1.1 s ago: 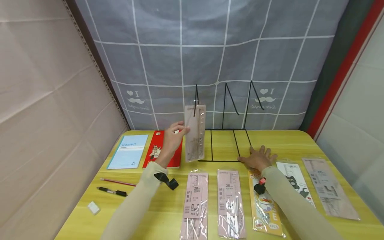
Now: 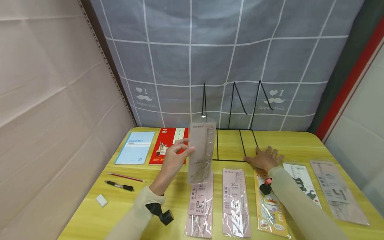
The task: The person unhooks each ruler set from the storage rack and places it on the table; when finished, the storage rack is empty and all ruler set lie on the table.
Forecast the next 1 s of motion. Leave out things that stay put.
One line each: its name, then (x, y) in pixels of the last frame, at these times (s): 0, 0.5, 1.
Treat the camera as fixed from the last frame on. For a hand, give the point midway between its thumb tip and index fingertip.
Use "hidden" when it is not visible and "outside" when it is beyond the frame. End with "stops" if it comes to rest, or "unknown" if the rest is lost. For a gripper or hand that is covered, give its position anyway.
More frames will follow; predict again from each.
pink ruler set in clear packet: (202, 152) (173, 186) hidden
left hand: (193, 152) (165, 182) unknown

